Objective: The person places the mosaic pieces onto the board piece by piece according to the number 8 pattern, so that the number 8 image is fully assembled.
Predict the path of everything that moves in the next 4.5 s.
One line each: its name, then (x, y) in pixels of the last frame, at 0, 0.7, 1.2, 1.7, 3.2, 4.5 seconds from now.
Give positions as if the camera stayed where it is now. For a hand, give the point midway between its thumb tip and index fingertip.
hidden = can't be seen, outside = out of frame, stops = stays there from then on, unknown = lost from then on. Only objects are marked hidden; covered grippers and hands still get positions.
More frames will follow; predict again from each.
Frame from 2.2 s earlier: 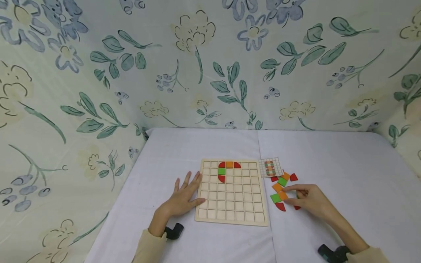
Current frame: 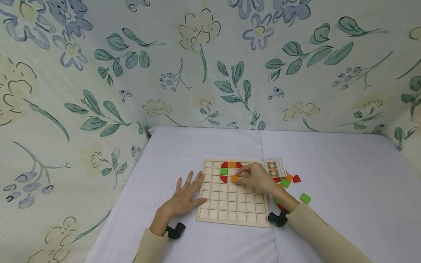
right hand: (239, 180) (236, 181) (239, 180) (271, 180) (305, 208) (299, 205)

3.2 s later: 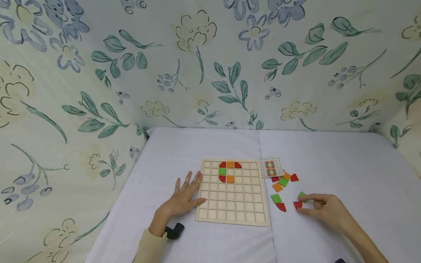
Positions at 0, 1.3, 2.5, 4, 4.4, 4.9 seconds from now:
red quarter-circle tile: (297, 205) (293, 200) (267, 183) (238, 178) stops
right hand: (303, 206) (297, 204) (270, 187) (243, 179) (246, 178) (280, 180)

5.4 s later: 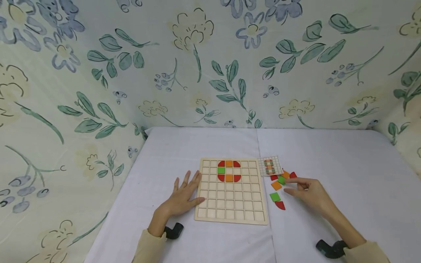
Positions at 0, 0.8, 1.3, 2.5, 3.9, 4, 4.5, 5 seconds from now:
green square tile: (281, 180) (282, 182) (282, 179) (266, 174) (238, 170) stops
right hand: (289, 186) (280, 186) (287, 182) (271, 177) (242, 171) (242, 171) (242, 171) (263, 172)

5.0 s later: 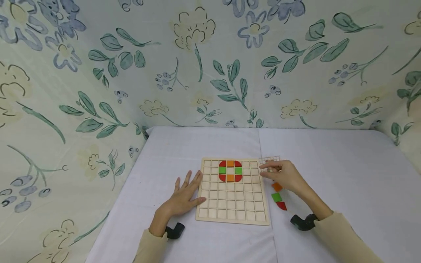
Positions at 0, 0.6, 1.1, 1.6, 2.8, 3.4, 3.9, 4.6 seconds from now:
right hand: (265, 172) (297, 191) (311, 196) (311, 189) (305, 181) (300, 183) (301, 183) (292, 181)

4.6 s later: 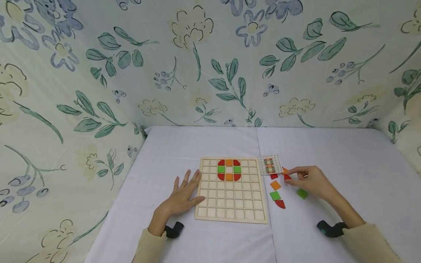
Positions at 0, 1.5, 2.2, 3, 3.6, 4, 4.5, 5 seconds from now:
red quarter-circle tile: (287, 177) (238, 185) stops
orange square tile: (276, 185) (276, 185) (276, 185) (276, 185) (275, 184) (275, 185) (274, 184) (264, 184)
right hand: (290, 179) (241, 187) (241, 187) (243, 186) (278, 185) (279, 187) (282, 188) (270, 185)

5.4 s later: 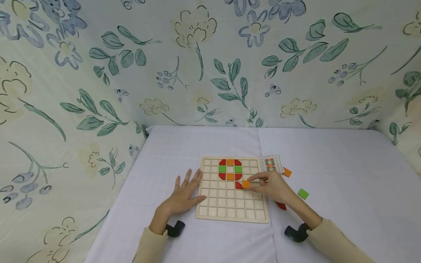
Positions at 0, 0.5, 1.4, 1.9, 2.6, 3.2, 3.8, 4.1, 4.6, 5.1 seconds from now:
orange square tile: (246, 184) (233, 184) stops
red quarter-circle tile: (282, 206) (282, 206) (282, 206) (282, 206) (282, 206) (281, 205) (281, 203) (280, 202) (281, 196) (282, 196)
green square tile: (277, 196) (277, 196) (277, 196) (277, 196) (277, 196) (277, 196) (277, 196) (277, 194) (277, 188) (276, 188)
right hand: (252, 187) (238, 187) (236, 187) (237, 186) (281, 182) (287, 204) (287, 206) (286, 204) (288, 199) (286, 200)

